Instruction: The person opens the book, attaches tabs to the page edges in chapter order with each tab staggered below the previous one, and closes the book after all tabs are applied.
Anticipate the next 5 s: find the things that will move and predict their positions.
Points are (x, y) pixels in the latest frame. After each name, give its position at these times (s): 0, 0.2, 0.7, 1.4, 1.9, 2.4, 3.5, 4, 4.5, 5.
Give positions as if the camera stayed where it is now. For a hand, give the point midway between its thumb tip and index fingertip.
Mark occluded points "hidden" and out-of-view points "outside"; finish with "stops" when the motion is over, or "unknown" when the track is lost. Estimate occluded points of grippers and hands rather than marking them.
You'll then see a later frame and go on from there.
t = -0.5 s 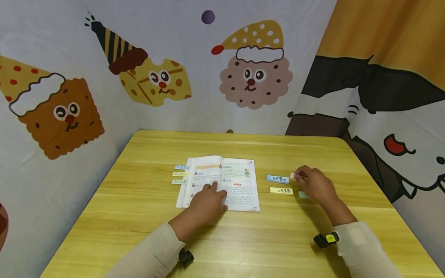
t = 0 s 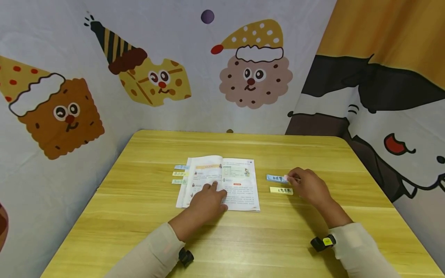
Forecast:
pink paper index tab: (286, 178) (284, 178) (279, 181) (274, 184) (270, 187) (267, 190) (260, 193) stops
right hand: (291, 179) (289, 180) (283, 183) (278, 186) (273, 188) (269, 191) (262, 195) (259, 194) stops

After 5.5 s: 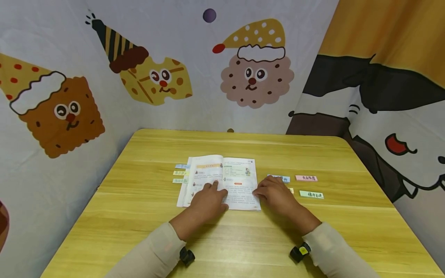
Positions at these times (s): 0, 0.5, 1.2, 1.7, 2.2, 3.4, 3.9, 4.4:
pink-covered paperback book: (220, 182) (220, 182) (220, 182) (216, 183) (222, 180) (234, 178) (235, 181) (229, 182)
left hand: (228, 202) (228, 202) (224, 205) (213, 201) (206, 196) (232, 209) (231, 208) (226, 210)
right hand: (258, 196) (258, 206) (256, 216) (255, 216) (254, 216) (254, 216) (255, 217) (249, 218)

